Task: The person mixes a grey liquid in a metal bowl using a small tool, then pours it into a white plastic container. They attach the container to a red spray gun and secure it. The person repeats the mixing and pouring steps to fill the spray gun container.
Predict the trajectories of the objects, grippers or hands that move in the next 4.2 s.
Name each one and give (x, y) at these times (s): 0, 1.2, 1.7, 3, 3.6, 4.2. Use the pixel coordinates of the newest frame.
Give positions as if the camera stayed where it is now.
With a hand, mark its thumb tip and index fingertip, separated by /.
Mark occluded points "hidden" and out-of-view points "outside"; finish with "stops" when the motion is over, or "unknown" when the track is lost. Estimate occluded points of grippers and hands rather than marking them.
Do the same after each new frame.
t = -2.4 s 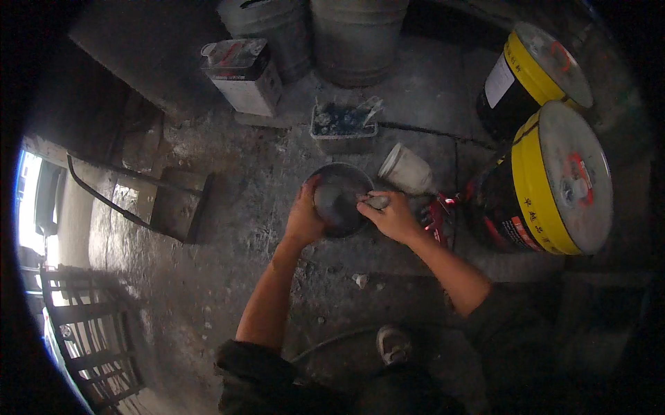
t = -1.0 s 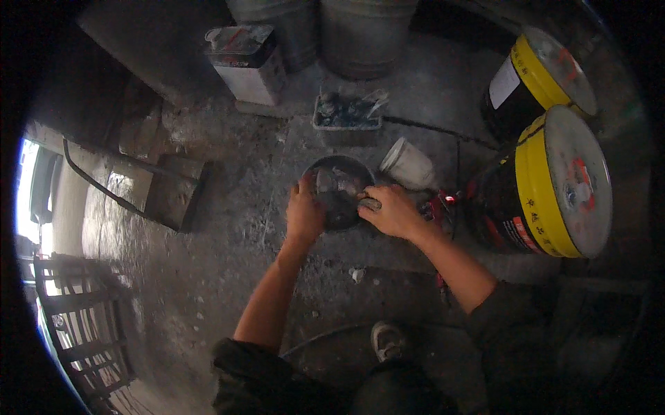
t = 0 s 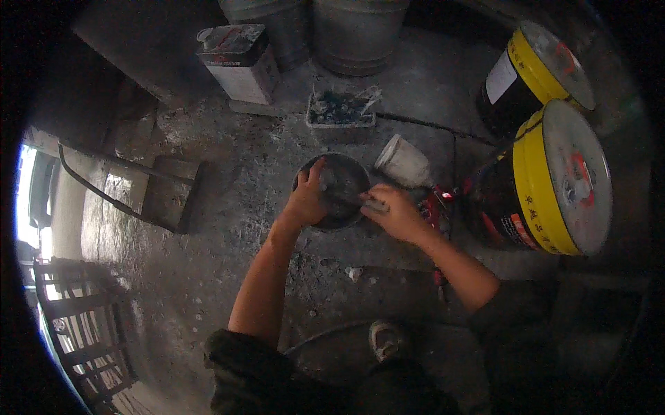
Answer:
small grey brush: (359, 201) (355, 181) (382, 187) (369, 193) (355, 205) (346, 199)
left hand: (319, 190)/(319, 167) (311, 199)/(318, 174) (321, 197)/(326, 168) (311, 193)/(307, 174) (308, 199)/(309, 172) (312, 192)/(308, 171)
right hand: (361, 211)/(363, 196) (368, 194)/(368, 178) (390, 187)/(391, 180) (372, 197)/(373, 190) (364, 196)/(362, 200) (362, 198)/(356, 196)

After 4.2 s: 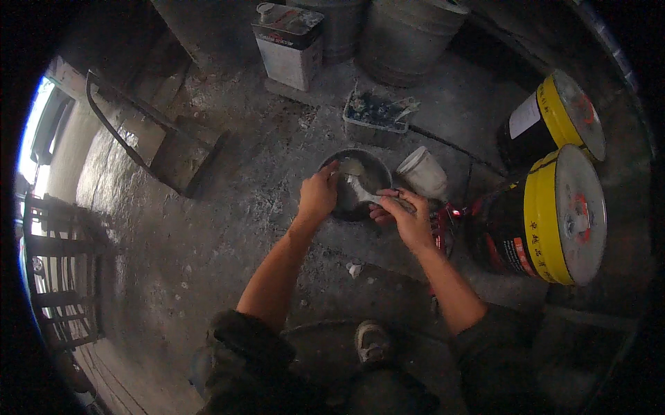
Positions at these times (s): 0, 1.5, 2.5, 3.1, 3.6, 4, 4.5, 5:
metal bowl: (355, 185) (355, 185) (355, 185) (355, 185) (355, 185) (355, 185) (353, 185) (382, 145)
small grey brush: (368, 195) (377, 201) (373, 200) (374, 191) (381, 190) (391, 196) (362, 199) (398, 159)
round translucent cup lid: (349, 174) (347, 187) (346, 183) (342, 188) (343, 179) (293, 189) (247, 200) (274, 187)
left hand: (333, 182)/(333, 162) (329, 191)/(333, 169) (334, 193)/(338, 167) (329, 200)/(340, 170) (324, 191)/(340, 163) (310, 188)/(314, 157) (238, 213)/(229, 213) (261, 202)/(252, 194)
right hand: (384, 197)/(378, 194) (375, 203)/(373, 203) (378, 211)/(378, 199) (381, 199)/(378, 193) (399, 190)/(395, 188) (410, 199)/(414, 191) (386, 197)/(379, 198) (424, 155)/(421, 159)

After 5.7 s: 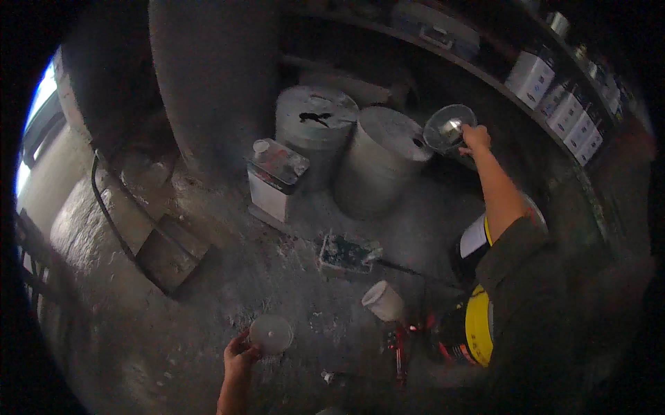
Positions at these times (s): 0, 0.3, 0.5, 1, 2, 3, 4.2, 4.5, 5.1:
metal bowl: (450, 129) (439, 116) (433, 114) (412, 160) (329, 329) stops
small grey brush: (455, 135) hidden hidden hidden (345, 334) stops
round translucent cup lid: (270, 334) (275, 335) (294, 334) (287, 306) (282, 308) stops
red spray gun with white cup: (401, 331) (401, 331) (401, 331) (401, 331) (404, 328) (315, 373) (296, 414) outside outside
black and yellow drum: (468, 330) (468, 330) (468, 330) (468, 330) (468, 330) (468, 330) (424, 413) (401, 406) (392, 396)
left hand: (257, 346)/(247, 332) (261, 346)/(250, 334) (277, 345)/(269, 333) (278, 317)/(268, 309) (293, 335)/(290, 338) (305, 393)/(307, 378) outside outside outside
right hand: (462, 123)/(470, 129) (447, 118)/(464, 111) (443, 124)/(456, 107) (432, 176)/(435, 173) (393, 363)/(411, 353) (462, 364)/(466, 355) (429, 406)/outside (371, 414)/outside (341, 412)/outside

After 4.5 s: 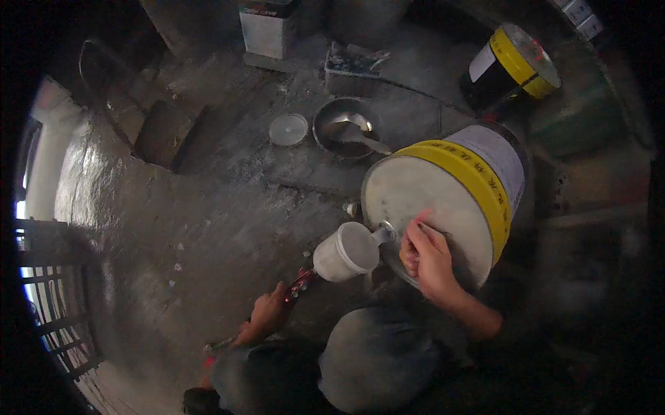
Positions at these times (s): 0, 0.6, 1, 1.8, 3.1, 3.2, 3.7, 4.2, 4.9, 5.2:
round translucent cup lid: (288, 130) (288, 130) (288, 130) (288, 130) (288, 130) (288, 130) (288, 130) (302, 165) (307, 214) (331, 245)
red spray gun with white cup: (302, 280) (297, 288) (296, 290) (297, 284) (278, 285) (264, 294) (253, 316) (264, 291) (302, 253) (312, 265)
black and yellow drum: (449, 199) (435, 201) (435, 201) (436, 198) (506, 134) (512, 126) stops
left hand: (293, 299)/(284, 292) (289, 306)/(281, 299) (289, 307)/(282, 301) (289, 301)/(281, 295) (279, 295)/(275, 287) (267, 300)/(262, 291) (258, 317)/(259, 315) (271, 293)/(267, 286) (299, 275)/(292, 271) (304, 287)/(296, 277)
right hand: (411, 223)/(409, 246) (372, 234)/(372, 250) (369, 238)/(368, 252) (382, 226)/(383, 243) (551, 94)/(559, 92) (509, 72)/(519, 58) (298, 155)/(280, 111) (312, 180)/(281, 134) (332, 245)/(276, 192) (363, 250)/(324, 273)

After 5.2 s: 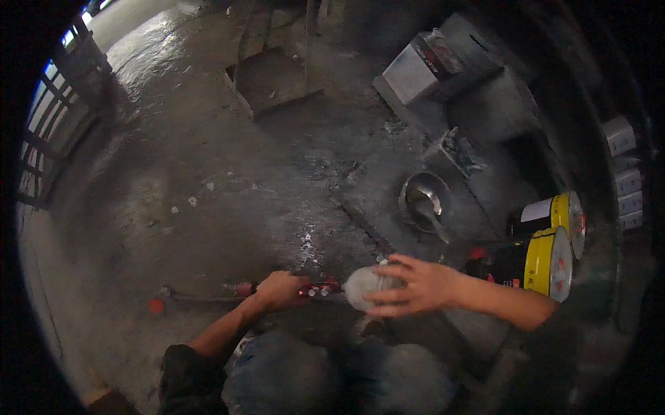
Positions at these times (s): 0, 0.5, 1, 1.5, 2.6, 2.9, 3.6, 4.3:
round translucent cup lid: (386, 287) (391, 260) (426, 158) (546, 187) (511, 195) (525, 203) (636, 174) hidden
red spray gun with white cup: (323, 287) (327, 271) (355, 212) (494, 225) (477, 237) (483, 237) (585, 156) (585, 132)
air hose with metal coupler: (197, 298) (197, 298) (197, 298) (197, 298) (333, 216) (388, 249) (378, 248) (397, 264)
left hand: (308, 302)/(304, 289) (316, 283)/(310, 277) (349, 264)/(348, 241) (192, 295)/(190, 299) (361, 182)/(359, 192) (450, 248)/(426, 241) (439, 256)/(425, 245) (461, 267)/(438, 257)
right hand: (400, 304)/(370, 307) (386, 287)/(378, 234) (340, 247)/(345, 232) (487, 234)/(488, 240) (468, 243)/(473, 247) (470, 240)/(473, 245) (573, 155)/(575, 173) (569, 138)/(573, 163)

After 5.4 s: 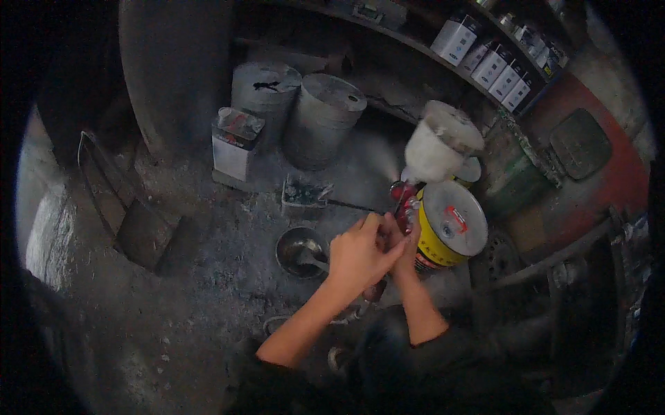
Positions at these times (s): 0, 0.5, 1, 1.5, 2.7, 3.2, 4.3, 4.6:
round translucent cup lid: (454, 126) (368, 115) (472, 155) (475, 156) (496, 154) (500, 163) hidden hidden
red spray gun with white cup: (405, 198) (373, 196) (411, 202) (410, 202) (426, 198) (429, 200) (409, 175) (380, 229)
air hose with metal coupler: (332, 321) (326, 320) (322, 310) (332, 310) (342, 311) (328, 308) (288, 332) (208, 389)
left hand: (403, 242)/(380, 233) (376, 214)/(359, 223) (367, 193)/(353, 201) (384, 171)/(373, 171) (382, 258)/(373, 257) (360, 314)/(360, 295) (306, 340)/(295, 320) (181, 374)/(178, 374)
right hand: (385, 216)/(404, 200) (358, 215)/(385, 193) (398, 209)/(401, 209) (396, 211)/(400, 208) (416, 208)/(417, 209) (420, 205)/(419, 208) (418, 185)/(407, 190) (382, 241)/(382, 257)

